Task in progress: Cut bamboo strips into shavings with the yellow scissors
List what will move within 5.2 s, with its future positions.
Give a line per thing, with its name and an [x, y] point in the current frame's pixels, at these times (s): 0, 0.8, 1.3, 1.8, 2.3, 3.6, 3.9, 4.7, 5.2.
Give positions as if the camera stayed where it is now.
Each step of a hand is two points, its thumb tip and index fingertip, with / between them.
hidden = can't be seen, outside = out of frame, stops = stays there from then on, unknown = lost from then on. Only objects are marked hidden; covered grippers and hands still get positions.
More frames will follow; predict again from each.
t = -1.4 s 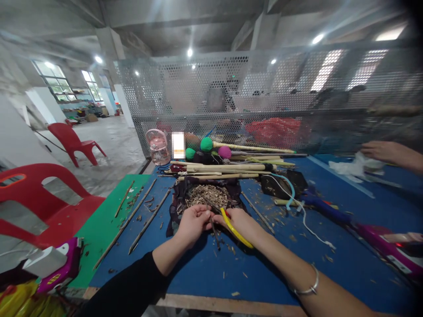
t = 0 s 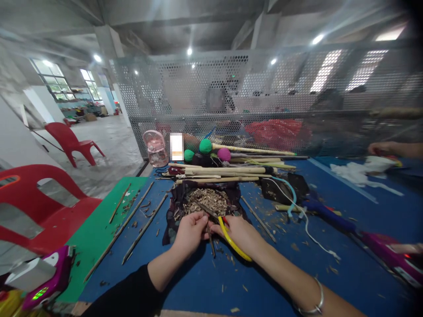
short dark bamboo piece: [211, 240] [211, 232] [210, 240] [208, 236] [211, 225] stops
left hand: [213, 217]/[211, 223] [212, 215]/[207, 218] [211, 214]/[206, 219] [210, 212]/[209, 220] [214, 217]/[211, 221] [213, 219]/[213, 226] [214, 221]/[213, 231] [211, 216]/[211, 221] [212, 218]/[216, 227]
right hand: [212, 227]/[222, 232] [208, 234]/[219, 221] [211, 227]/[220, 233] [213, 232]/[224, 229] [210, 232]/[221, 223] [212, 227]/[223, 224] [209, 229]/[221, 220] [212, 229]/[222, 225] [210, 229]/[222, 223]

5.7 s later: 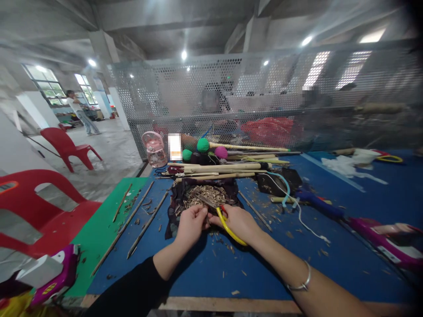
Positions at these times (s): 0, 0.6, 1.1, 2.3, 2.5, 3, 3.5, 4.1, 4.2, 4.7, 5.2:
left hand: [211, 208]/[210, 215] [211, 210]/[210, 215] [210, 208]/[209, 215] [207, 206]/[209, 217] [206, 205]/[208, 219] [209, 204]/[206, 206] [212, 207]/[210, 206] [210, 208]/[212, 207] [210, 207]/[211, 208] [209, 206]/[205, 204] [209, 209]/[206, 210]
right hand: [211, 218]/[223, 218] [209, 218]/[221, 217] [212, 216]/[220, 220] [207, 220]/[218, 215] [208, 219]/[219, 219] [211, 219]/[222, 213] [206, 222]/[217, 209] [206, 221]/[217, 212] [207, 219]/[218, 214] [209, 218]/[221, 216] [207, 226]/[217, 211]

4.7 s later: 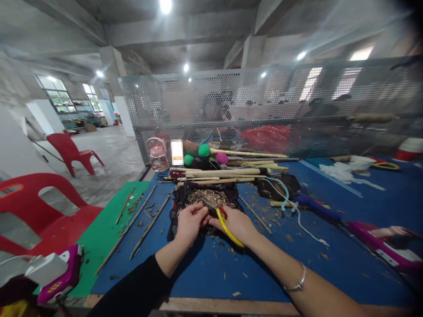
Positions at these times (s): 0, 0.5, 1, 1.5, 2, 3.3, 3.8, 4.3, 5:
right hand: [210, 220]/[222, 219] [209, 228]/[218, 214] [211, 219]/[220, 223] [214, 221]/[221, 213] [211, 229]/[219, 208] [210, 227]/[218, 215] [209, 224]/[219, 216] [209, 221]/[221, 221] [212, 217]/[221, 221]

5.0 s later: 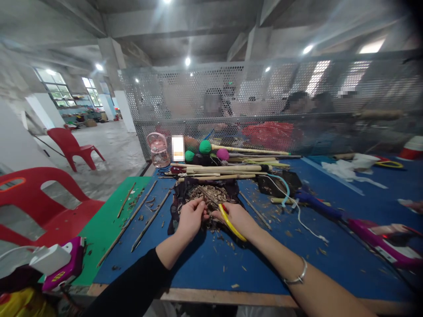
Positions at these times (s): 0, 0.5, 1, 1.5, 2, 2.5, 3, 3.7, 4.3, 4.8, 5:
right hand: [213, 213]/[221, 216] [209, 220]/[220, 212] [211, 217]/[222, 219] [215, 213]/[224, 211] [213, 217]/[221, 215] [210, 220]/[218, 209] [211, 216]/[222, 216] [213, 213]/[224, 216] [212, 213]/[221, 218] [208, 222]/[216, 210] [208, 220]/[216, 212]

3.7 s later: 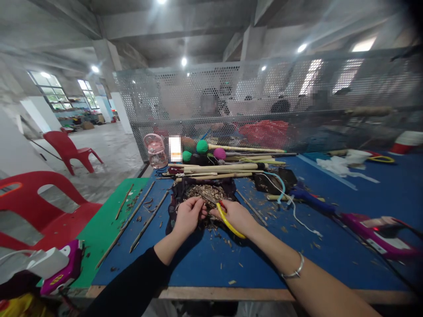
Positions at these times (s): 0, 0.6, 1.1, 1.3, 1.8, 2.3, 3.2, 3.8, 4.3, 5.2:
yellow and red handled scissors: [221, 212] [220, 213] [218, 216] [217, 217] [220, 216] [231, 202] [223, 205] [224, 210] [232, 201] [253, 194]
long brown bamboo stick: [126, 224] [126, 224] [126, 224] [126, 224] [126, 224] [126, 224] [169, 255] [208, 285] [199, 262] [202, 214]
left hand: [205, 199]/[206, 205] [202, 200]/[204, 206] [200, 202]/[205, 205] [200, 201]/[205, 208] [202, 201]/[204, 211] [188, 196]/[186, 193] unknown
right hand: [211, 211]/[221, 214] [209, 212]/[218, 216] [206, 220]/[213, 209] [206, 218]/[214, 211] [209, 215]/[220, 219] [221, 201]/[228, 207] [211, 204]/[219, 208] [212, 208]/[222, 212] [219, 201]/[228, 206] [244, 181]/[241, 188]

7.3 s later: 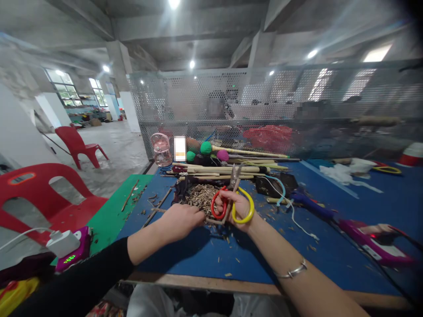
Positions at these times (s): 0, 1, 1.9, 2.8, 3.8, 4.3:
yellow and red handled scissors: hidden [217, 208] [225, 199] [219, 209] [219, 211] [218, 213]
long brown bamboo stick: [206, 221] [188, 221] [156, 197] stops
short broken bamboo piece: hidden hidden [208, 192] [211, 211] [209, 218] [209, 216]
left hand: [203, 223]/[200, 222] [212, 233]/[203, 231] [203, 194]/[205, 202] [211, 201]/[209, 200] [210, 201]/[211, 204] [208, 204]/[209, 211]

